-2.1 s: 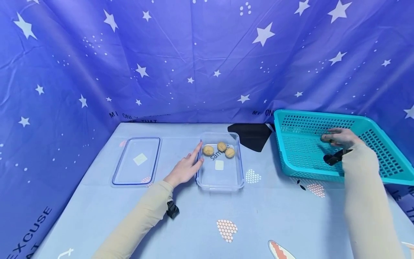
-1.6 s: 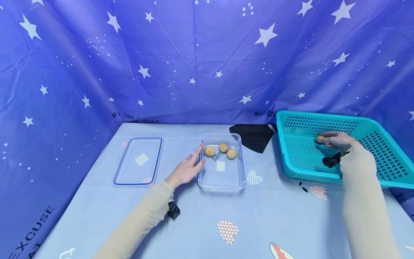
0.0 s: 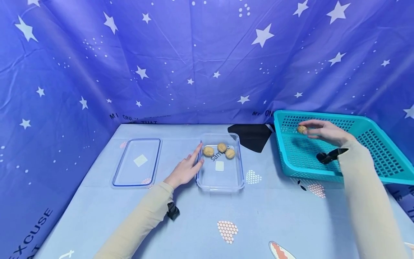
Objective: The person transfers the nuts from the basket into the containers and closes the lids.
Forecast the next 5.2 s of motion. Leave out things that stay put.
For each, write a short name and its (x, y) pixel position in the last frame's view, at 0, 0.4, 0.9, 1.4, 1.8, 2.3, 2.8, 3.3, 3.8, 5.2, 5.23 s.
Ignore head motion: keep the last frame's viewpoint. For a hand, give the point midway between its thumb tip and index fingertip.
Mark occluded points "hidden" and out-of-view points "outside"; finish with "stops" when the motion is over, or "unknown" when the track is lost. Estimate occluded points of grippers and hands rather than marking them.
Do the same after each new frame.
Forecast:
walnut: (302, 129) (300, 128) (289, 130) (280, 132) (273, 134) (261, 137) (246, 143) (234, 145) (207, 167) stops
right hand: (305, 128) (305, 127) (293, 128) (283, 130) (275, 133) (263, 137) (249, 142) (236, 145) (231, 144) (271, 131) (272, 130)

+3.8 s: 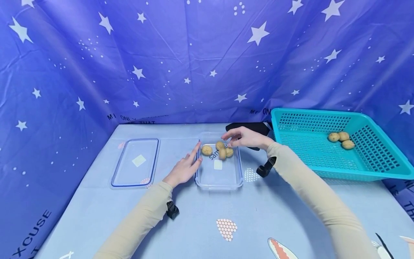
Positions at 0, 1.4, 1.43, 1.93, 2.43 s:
right hand: (228, 143) (268, 129) (270, 128) (280, 126) (294, 126)

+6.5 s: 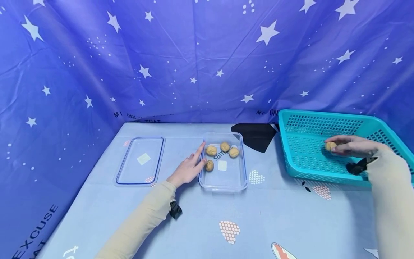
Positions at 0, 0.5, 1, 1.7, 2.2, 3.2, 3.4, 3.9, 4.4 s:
walnut: (329, 142) (324, 138) (315, 134) (297, 130) (283, 133) (262, 142) (258, 144) (250, 148) (241, 151)

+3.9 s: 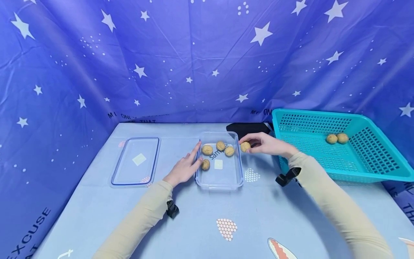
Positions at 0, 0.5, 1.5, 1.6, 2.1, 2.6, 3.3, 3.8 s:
walnut: (245, 147) (237, 149) (215, 163) stops
right hand: (246, 148) (238, 150) (242, 146) (244, 144) (260, 138) (278, 132) (296, 128) (306, 124)

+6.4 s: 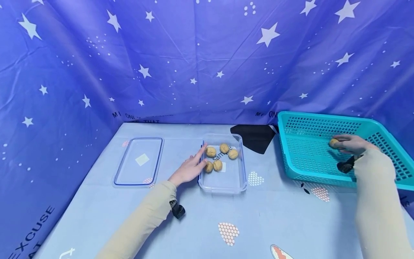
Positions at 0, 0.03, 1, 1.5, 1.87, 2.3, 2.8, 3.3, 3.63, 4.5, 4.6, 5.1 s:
walnut: hidden hidden hidden (326, 133) (324, 130) (315, 129) (297, 129) (287, 134) (279, 137) (259, 145) (256, 146) (241, 150)

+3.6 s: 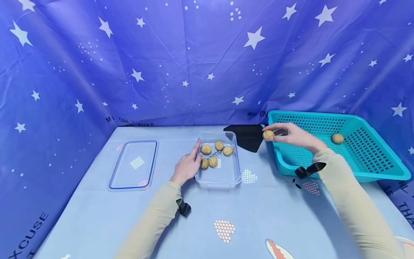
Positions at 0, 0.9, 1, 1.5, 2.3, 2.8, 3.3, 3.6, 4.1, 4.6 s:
walnut: (268, 135) (250, 143) (247, 144) (234, 149) (220, 156) (223, 160) stops
right hand: (270, 135) (251, 143) (248, 144) (234, 148) (224, 148) (236, 146) (256, 136) (268, 131) (284, 127) (295, 124)

